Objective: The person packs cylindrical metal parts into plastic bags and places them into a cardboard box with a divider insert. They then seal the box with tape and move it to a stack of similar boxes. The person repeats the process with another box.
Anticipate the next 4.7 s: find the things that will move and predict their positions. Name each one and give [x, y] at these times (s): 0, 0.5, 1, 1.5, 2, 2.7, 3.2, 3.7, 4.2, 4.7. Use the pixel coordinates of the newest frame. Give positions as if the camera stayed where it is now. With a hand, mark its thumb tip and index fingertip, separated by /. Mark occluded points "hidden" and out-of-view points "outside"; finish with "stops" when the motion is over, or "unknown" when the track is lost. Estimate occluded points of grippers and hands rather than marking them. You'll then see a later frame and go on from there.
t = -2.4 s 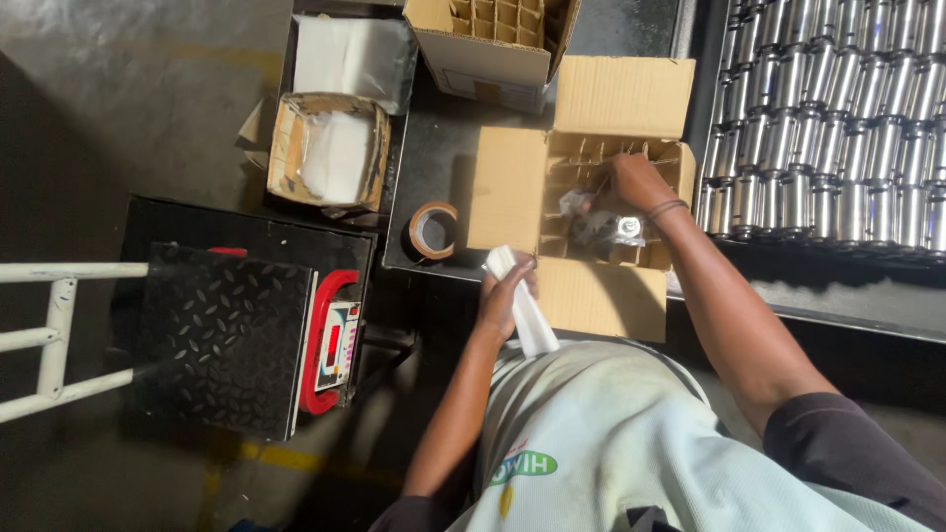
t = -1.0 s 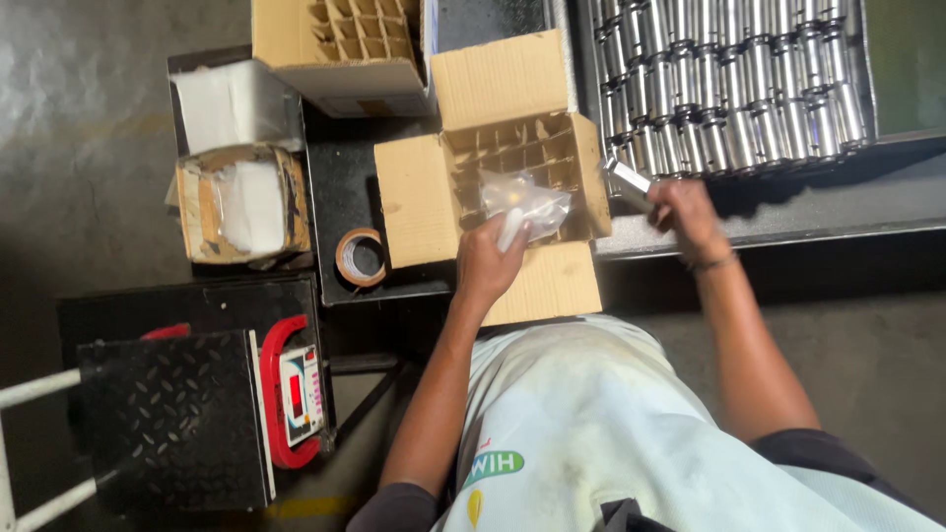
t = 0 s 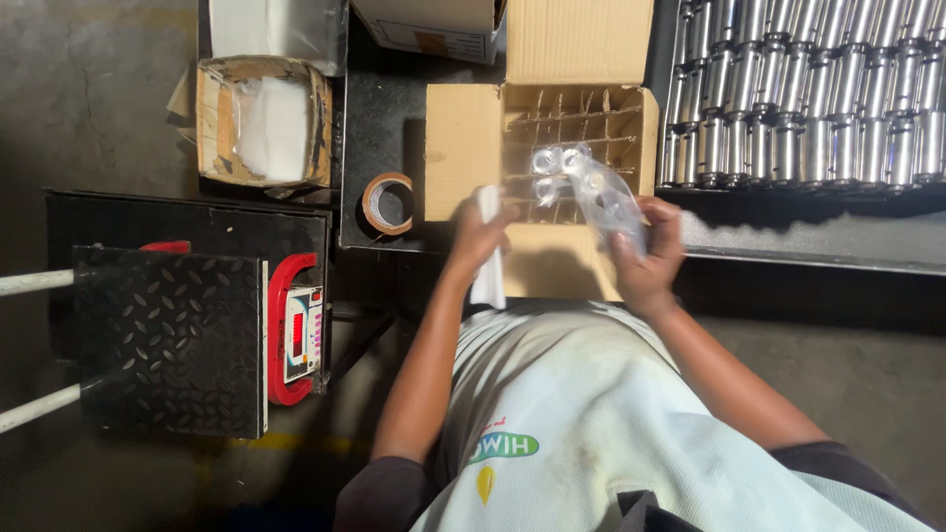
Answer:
bundle of white plastic bags: [488, 248] [541, 247] [543, 244] [529, 201] [532, 205] [595, 237] [486, 267] [528, 243] [569, 219] [555, 210]
shiny metal cylinder: [616, 214] [564, 190] hidden hidden hidden hidden hidden hidden hidden hidden
clear plastic bag: [609, 204] [564, 189] hidden hidden hidden hidden hidden hidden hidden hidden
shiny metal cylinder: hidden hidden hidden [716, 186] [677, 192] [640, 157] [610, 130] [547, 132] stops
clear plastic bag: hidden hidden [598, 199] [552, 191] [568, 192] [551, 193] [597, 114] [545, 130] hidden hidden
clear plastic bag: hidden hidden hidden hidden hidden hidden hidden hidden [587, 231] [593, 203]
left hand: [515, 204]/[506, 190] [539, 211]/[542, 191] [569, 203]/[574, 195] [560, 204]/[546, 202] [552, 208]/[545, 198] [591, 229]/[597, 213] [492, 213]/[490, 225] [522, 211]/[534, 199] [583, 219]/[577, 221] [576, 206]/[562, 209]
right hand: [596, 236]/[608, 205] [559, 227]/[563, 211] [618, 194]/[618, 203] [684, 196]/[710, 171] [649, 206]/[688, 172] [605, 235]/[607, 208] [594, 152]/[603, 131] [551, 220]/[554, 210] [609, 232]/[614, 190] [702, 173]/[709, 191]

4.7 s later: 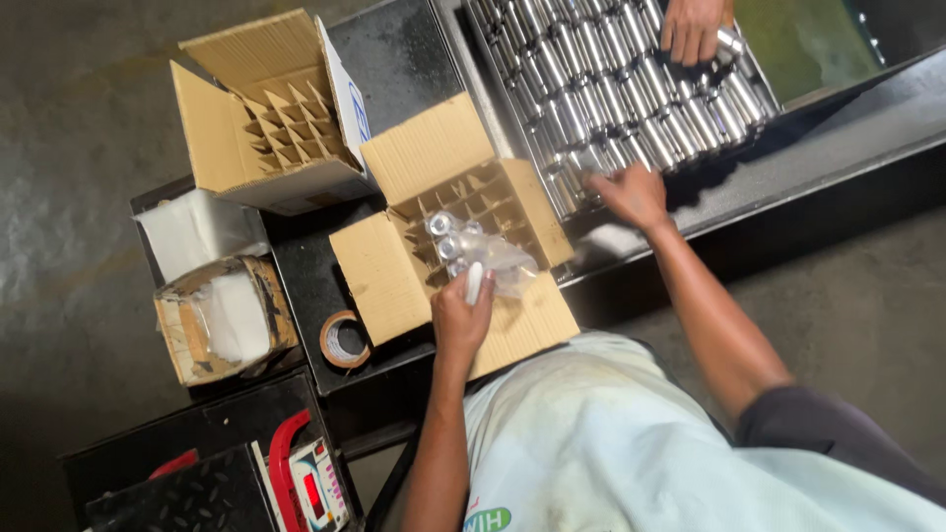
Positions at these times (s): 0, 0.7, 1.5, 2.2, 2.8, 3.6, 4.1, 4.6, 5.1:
bundle of white plastic bags: [475, 284] [462, 336] [427, 376] [431, 322] [466, 285] [487, 303] [450, 352] [480, 316] [473, 277]
shiny metal cylinder: [597, 170] [496, 308] [441, 304] hidden hidden hidden [445, 301] stops
clear plastic bag: [503, 263] [497, 315] [441, 304] hidden hidden hidden [452, 298] hidden hidden
shiny metal cylinder: hidden hidden hidden hidden [658, 152] [496, 270] [539, 263] [468, 271] hidden
clear plastic bag: hidden hidden hidden [476, 303] [493, 266] [492, 269] [533, 262] [468, 270] hidden
left hand: [488, 273]/[482, 279] [467, 294]/[474, 297] [412, 340]/[414, 330] [443, 282]/[441, 275] [485, 280]/[479, 287] [490, 267]/[494, 265] [432, 307]/[435, 315] [466, 294]/[471, 279] [496, 280]/[488, 270]
right hand: [593, 190]/[610, 200] [494, 288]/[480, 279] [443, 319]/[429, 301] [483, 273]/[486, 261] [647, 163]/[671, 143] [511, 265]/[499, 258] [548, 271]/[532, 262] [496, 307]/[497, 290] [518, 267]/[503, 230]

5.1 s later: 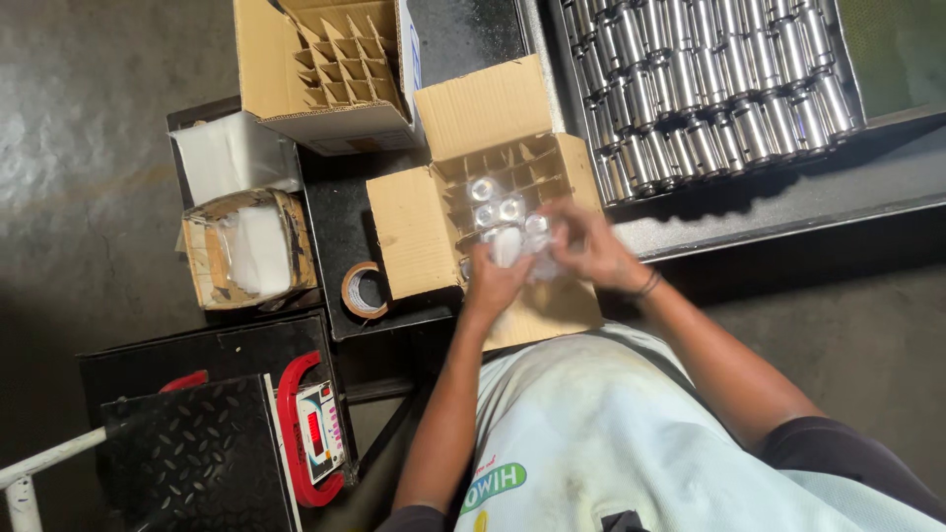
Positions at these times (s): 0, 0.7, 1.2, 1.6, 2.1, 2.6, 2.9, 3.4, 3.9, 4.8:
bundle of white plastic bags: [506, 248] [515, 248] [474, 296] [465, 274] [454, 257] [441, 275] [432, 299] [429, 300] [431, 297] [442, 298]
open cardboard box with divider: [507, 204] [507, 204] [507, 204] [515, 203] [515, 206] [502, 215] [495, 217] [494, 218] [495, 218] [507, 216]
shiny metal cylinder: hidden [557, 239] [527, 238] hidden hidden hidden hidden hidden hidden hidden
clear plastic bag: [538, 248] [527, 232] [518, 237] hidden hidden hidden hidden hidden hidden hidden
left hand: [529, 255]/[521, 244] [531, 237]/[530, 239] [475, 250]/[483, 257] [478, 262]/[473, 274] [478, 253]/[457, 258] [468, 261]/[452, 274] [452, 268]/[438, 282] [446, 265]/[429, 276] [450, 262]/[432, 276] [451, 255]/[442, 266]
right hand: [555, 246]/[546, 205] [576, 244]/[571, 241] [533, 241]/[534, 222] [535, 222]/[544, 205] [484, 184]/[504, 170] [562, 293]/[570, 252] [553, 303]/[568, 268] [547, 301]/[558, 263] [552, 299]/[561, 263] [563, 291]/[579, 254]

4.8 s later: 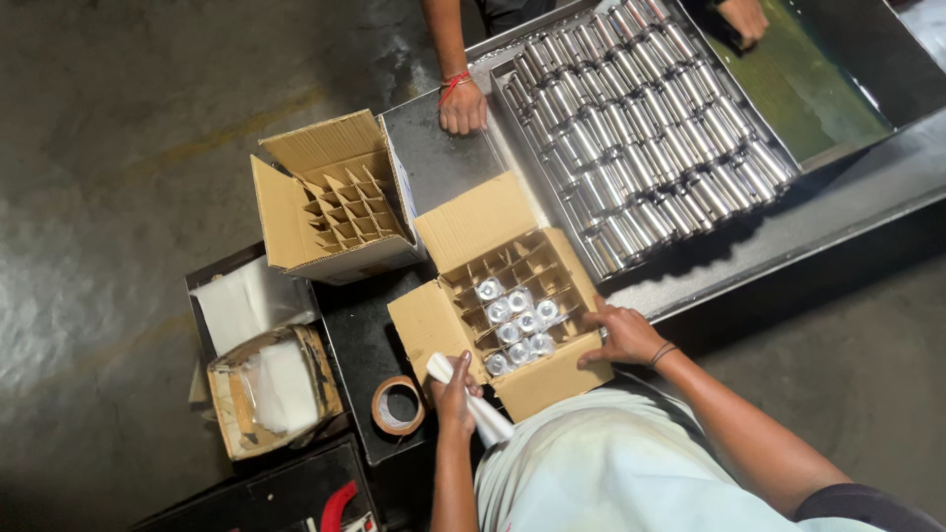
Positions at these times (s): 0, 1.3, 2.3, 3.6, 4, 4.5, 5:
bundle of white plastic bags: [469, 398] [511, 345] [516, 341] [500, 385] [517, 364] [513, 346] [483, 349]
clear plastic bag: hidden [550, 328] [531, 306] hidden hidden hidden hidden
clear plastic bag: hidden hidden hidden hidden [549, 373] [563, 367] [516, 323]
left hand: [470, 353]/[463, 365] [532, 341]/[530, 342] [538, 325]/[539, 326] [465, 363]/[469, 348] [525, 326]/[514, 333] [526, 322]/[536, 327] [502, 339]/[495, 346]
right hand: [583, 366]/[589, 327] [578, 325]/[576, 289] [587, 317]/[580, 323] [491, 352]/[495, 349] [538, 343]/[521, 317] [538, 324]/[523, 301] [638, 241]/[660, 224]

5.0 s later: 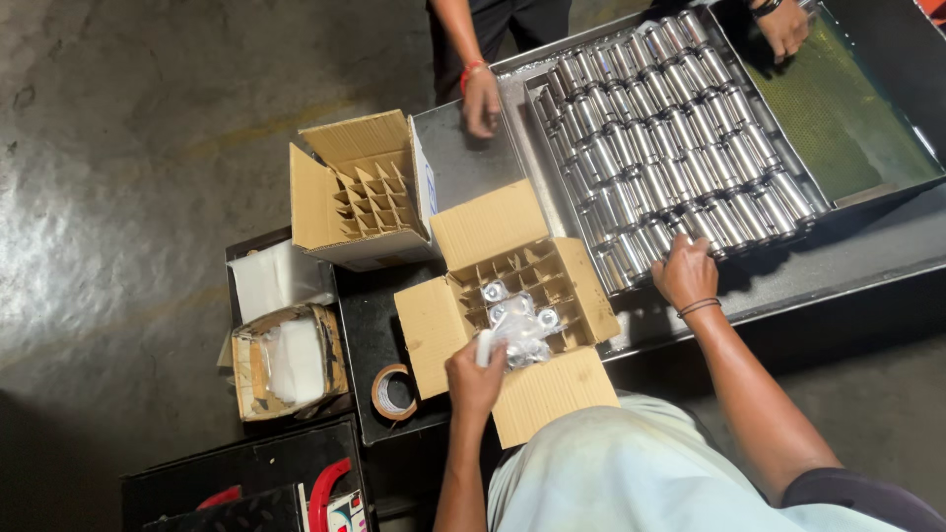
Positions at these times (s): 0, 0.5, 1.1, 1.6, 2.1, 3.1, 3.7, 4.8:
bundle of white plastic bags: [483, 349] [517, 349] [473, 393] [480, 400] [497, 375] [506, 339] [510, 348] [526, 343]
shiny metal cylinder: [683, 239] [553, 328] [499, 343] [473, 309] [474, 313] [477, 323] stops
clear plastic bag: [519, 328] [523, 312] [494, 338] [476, 311] [476, 314] [476, 322] hidden hidden
shiny metal cylinder: hidden hidden hidden hidden hidden [613, 274] [617, 300] [639, 303]
clear plastic bag: hidden hidden hidden hidden [495, 321] [533, 314] [537, 323] [555, 323]
left hand: [503, 342]/[496, 348] [524, 339]/[523, 346] [451, 351]/[459, 364] [468, 375]/[483, 368] [482, 344]/[482, 328] [523, 330]/[514, 338] [525, 343]/[515, 343] [542, 337]/[529, 345]
right hand: [656, 263]/[681, 248] [582, 313]/[565, 335] [498, 340]/[491, 329] [477, 317]/[472, 305] [504, 326]/[510, 330] [631, 259]/[652, 259] [611, 299]/[619, 282] [658, 306]/[647, 318]

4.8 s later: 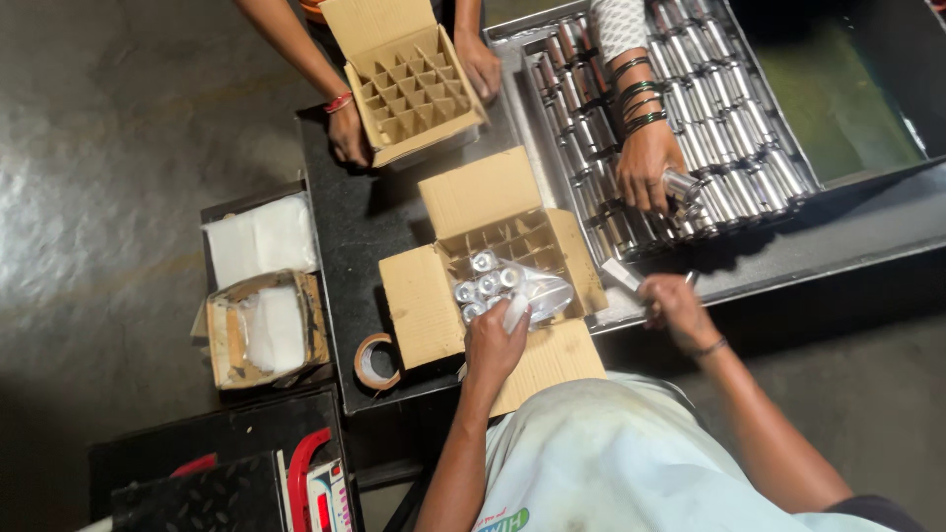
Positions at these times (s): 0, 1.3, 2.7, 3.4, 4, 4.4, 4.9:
bundle of white plastic bags: [514, 313] [468, 389] [504, 314] [477, 365] [483, 363] [492, 337] [487, 323]
shiny metal cylinder: [627, 278] [463, 269] stops
clear plastic bag: [544, 294] [466, 264] hidden [463, 270] hidden hidden hidden
shiny metal cylinder: hidden hidden [577, 300] [538, 303] [506, 257] stops
clear plastic bag: hidden hidden [519, 290] [535, 308] [507, 260] stops
clear plastic bag: hidden hidden hidden hidden hidden [543, 314] [524, 302]
left hand: [530, 308]/[516, 316] [465, 363]/[469, 355] [520, 309]/[513, 301] [470, 322]/[480, 329] [485, 332]/[489, 321] [508, 303]/[507, 296] [504, 316]/[494, 325]
right hand: [645, 282]/[633, 293] [477, 282]/[458, 241] [607, 280]/[586, 300] [540, 305]/[533, 282] [506, 270]/[512, 257] [540, 293]/[543, 287] [659, 292]/[682, 295]

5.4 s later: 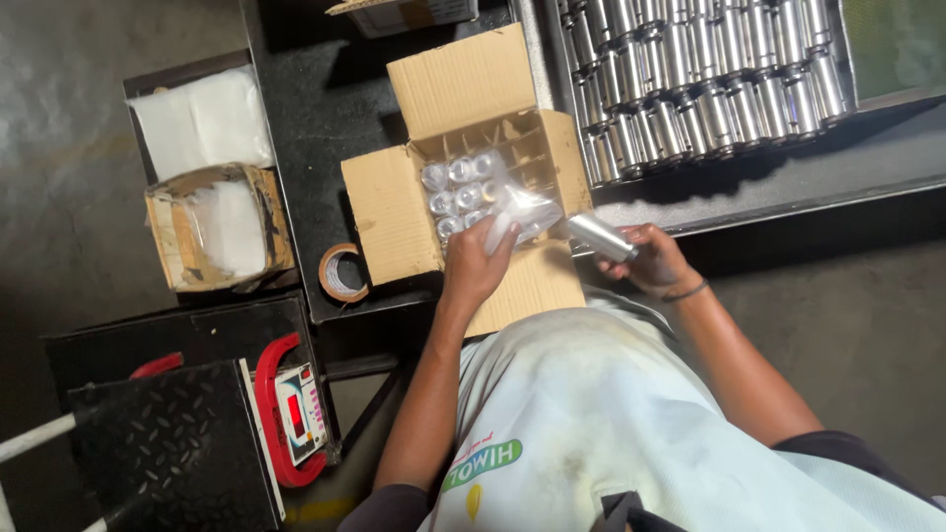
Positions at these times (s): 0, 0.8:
bundle of white plastic bags: [497, 233] [478, 274]
shiny metal cylinder: [602, 238] [526, 234]
clear plastic bag: [526, 208] [528, 233]
left hand: [516, 228]/[506, 232] [479, 238]/[482, 233]
right hand: [623, 225]/[593, 239] [538, 260]/[538, 209]

